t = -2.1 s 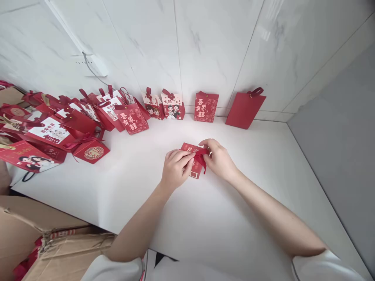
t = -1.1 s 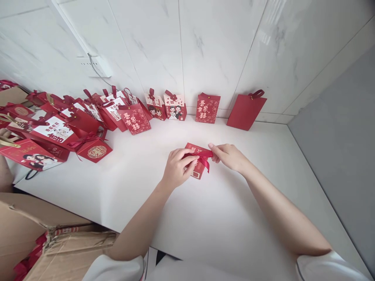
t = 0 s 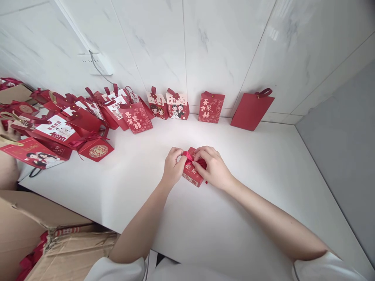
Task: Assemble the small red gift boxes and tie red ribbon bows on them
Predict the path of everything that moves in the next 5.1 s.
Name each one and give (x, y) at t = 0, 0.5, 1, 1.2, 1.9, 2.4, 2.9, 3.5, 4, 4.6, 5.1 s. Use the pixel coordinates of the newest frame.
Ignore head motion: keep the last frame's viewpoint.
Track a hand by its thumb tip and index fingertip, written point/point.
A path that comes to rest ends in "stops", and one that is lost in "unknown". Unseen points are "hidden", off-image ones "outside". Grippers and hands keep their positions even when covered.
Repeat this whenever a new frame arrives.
red gift box with white double-happiness label and ribbon bow: (193, 167) (194, 167) (194, 168) (193, 168) (194, 169) (195, 169) (194, 169) (198, 160) (195, 145) (195, 149) (192, 149)
left hand: (185, 156)/(184, 161) (184, 156)/(183, 163) (184, 156)/(182, 162) (183, 161)/(183, 164) (182, 166)/(174, 175) (184, 169)/(181, 179) (190, 183)/(188, 191) (187, 163)/(190, 157) (184, 150)/(187, 145) (177, 148)/(193, 145) (185, 152)/(186, 147)
right hand: (196, 163)/(195, 162) (199, 164)/(196, 162) (199, 164)/(197, 163) (208, 150)/(207, 150) (204, 166)/(195, 164) (200, 164)/(198, 163) (199, 164)/(199, 163) (211, 170)/(209, 163) (211, 150)/(210, 150) (209, 159)/(211, 132) (207, 156)/(203, 139)

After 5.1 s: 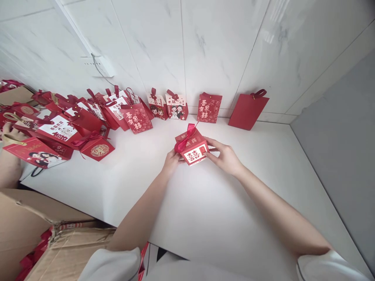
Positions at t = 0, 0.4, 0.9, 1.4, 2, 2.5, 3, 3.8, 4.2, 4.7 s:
red gift box with white double-happiness label and ribbon bow: (191, 147) (192, 150) (192, 150) (190, 152) (191, 154) (190, 153) (184, 152) (189, 160) (191, 152) (196, 143)
right hand: (205, 153)/(201, 137) (198, 166)/(201, 142) (208, 146)/(203, 138) (205, 149)/(198, 145) (205, 149)/(197, 147) (205, 148)/(199, 149) (200, 161)/(195, 149) (213, 144)/(212, 143) (208, 147)/(201, 148) (206, 148)/(201, 143)

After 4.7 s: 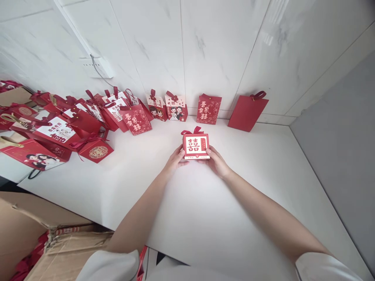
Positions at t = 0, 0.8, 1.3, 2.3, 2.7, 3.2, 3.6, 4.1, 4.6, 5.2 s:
left hand: (184, 149)/(186, 144) (186, 150)/(185, 144) (185, 153)/(183, 141) (194, 156)/(186, 143) (189, 155)/(182, 143) (189, 155)/(180, 142) (185, 150)/(189, 145) (184, 151)/(189, 145) (185, 151)/(189, 145) (186, 153)/(179, 139)
right hand: (206, 150)/(200, 144) (206, 151)/(203, 143) (207, 151)/(205, 143) (206, 152)/(206, 139) (203, 154)/(207, 140) (203, 154)/(211, 140) (206, 153)/(204, 139) (206, 152)/(204, 139) (206, 152)/(205, 139) (202, 163)/(209, 142)

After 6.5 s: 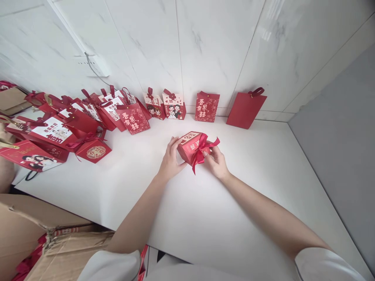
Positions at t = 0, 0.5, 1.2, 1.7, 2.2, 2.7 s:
red gift box with white double-happiness label and ribbon bow: (194, 148) (189, 146) (189, 143) (187, 154) (191, 157) (187, 160)
left hand: (190, 161)/(183, 140) (186, 157)/(173, 135) (184, 161)/(172, 146) (179, 151)/(183, 148) (167, 145)/(179, 142) (164, 143)/(160, 128)
right hand: (205, 152)/(203, 142) (202, 155)/(202, 145) (203, 152)/(204, 144) (208, 146)/(204, 144) (215, 141)/(202, 138) (224, 139)/(210, 142)

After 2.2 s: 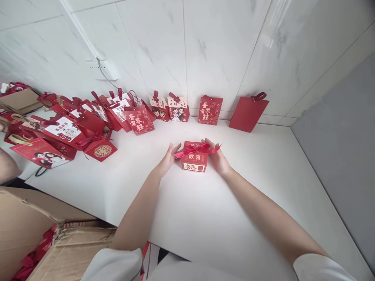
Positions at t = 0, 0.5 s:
left hand: (171, 145)/(182, 143) (168, 143)/(165, 128)
right hand: (218, 143)/(205, 139) (227, 141)/(213, 143)

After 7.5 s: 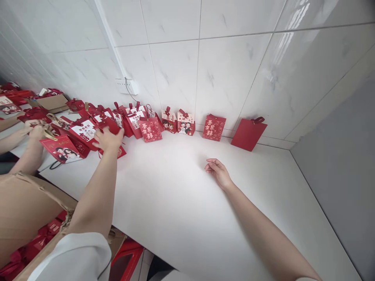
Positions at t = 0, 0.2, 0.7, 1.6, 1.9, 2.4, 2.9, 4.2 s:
red gift box with round gold emblem and ribbon bow: (116, 151) (118, 147) (177, 171) (208, 188) (209, 187) (198, 180) (203, 185) (201, 178)
left hand: (125, 138)/(111, 133) (128, 144)/(112, 141) (181, 176)/(174, 157) (201, 182)/(197, 185) (201, 181)/(198, 177) (188, 170)/(186, 167) (193, 175)/(189, 181) (193, 175)/(196, 168)
right hand: (210, 163)/(208, 161) (210, 163)/(207, 162) (210, 163)/(208, 162) (221, 177)/(218, 178) (221, 177)/(218, 179) (211, 174)/(211, 178) (209, 178)/(211, 181) (210, 170)/(214, 180)

